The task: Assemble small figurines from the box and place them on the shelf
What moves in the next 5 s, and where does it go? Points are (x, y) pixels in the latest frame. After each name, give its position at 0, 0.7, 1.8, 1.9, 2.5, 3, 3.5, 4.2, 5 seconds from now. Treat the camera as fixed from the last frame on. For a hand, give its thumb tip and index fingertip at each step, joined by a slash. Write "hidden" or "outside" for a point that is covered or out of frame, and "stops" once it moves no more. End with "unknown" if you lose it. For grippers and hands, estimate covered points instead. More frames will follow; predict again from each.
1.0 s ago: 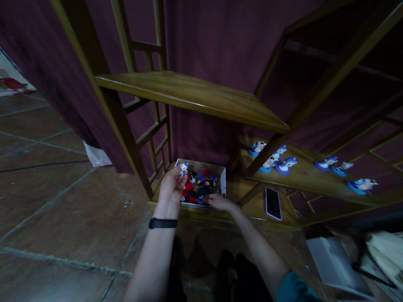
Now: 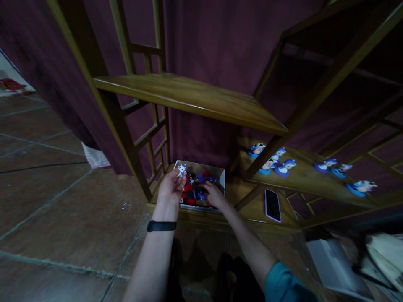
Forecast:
white and purple duck figurine: (181, 170) (204, 176) (213, 176) (214, 176) (219, 182) stops
round purple figurine base: (202, 196) (211, 190) (217, 188) (217, 188) (217, 186) (216, 188) (216, 190) (217, 187) (217, 186)
left hand: (180, 171)/(179, 169) (205, 180)/(202, 175) (214, 180)/(210, 178) (215, 181)/(210, 178) (222, 187)/(218, 182) (213, 186)/(209, 183) (215, 188)/(210, 186) stops
right hand: (206, 194)/(197, 187) (214, 189)/(214, 188) (217, 192)/(216, 187) (218, 192)/(216, 187) (222, 183)/(220, 180) (225, 182)/(224, 182) (224, 183)/(224, 181) (222, 184)/(222, 179) (219, 188)/(219, 180)

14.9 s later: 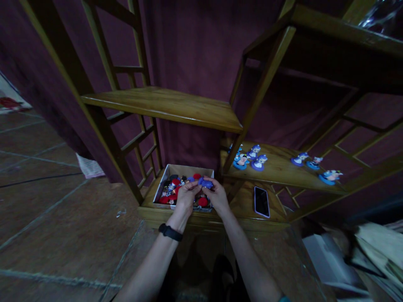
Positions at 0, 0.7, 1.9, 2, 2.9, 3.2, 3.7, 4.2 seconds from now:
left hand: (204, 186)/(202, 182) (199, 184)/(198, 183) (207, 190)/(203, 182) (208, 190)/(205, 183) (207, 194)/(205, 184) (208, 192)/(202, 184) (208, 189)/(201, 184) (209, 193)/(199, 189)

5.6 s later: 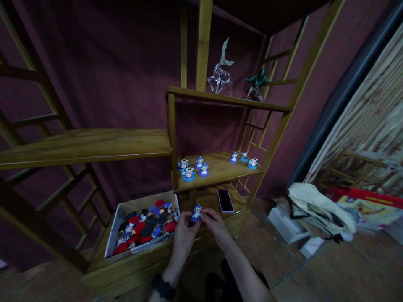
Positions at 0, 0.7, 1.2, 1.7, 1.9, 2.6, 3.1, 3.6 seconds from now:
white and purple duck figurine: (197, 211) (202, 211) (198, 209) (201, 210) (201, 209) (202, 211) (204, 212) (210, 212)
round purple figurine base: (195, 218) (199, 218) (198, 215) (200, 217) (200, 216) (202, 217) (202, 219) (208, 219)
left hand: (200, 222)/(194, 216) (202, 222)/(198, 214) (200, 218)/(198, 212) (202, 219)/(199, 212) (203, 220)/(200, 214) (205, 222)/(201, 215) (207, 222)/(203, 216) (212, 224)/(207, 218)
right hand: (202, 215)/(201, 213) (200, 217)/(201, 214) (211, 208)/(210, 201) (207, 211)/(204, 209) (207, 212)/(204, 210) (208, 214)/(206, 212) (207, 214)/(206, 209) (213, 215)/(212, 208)

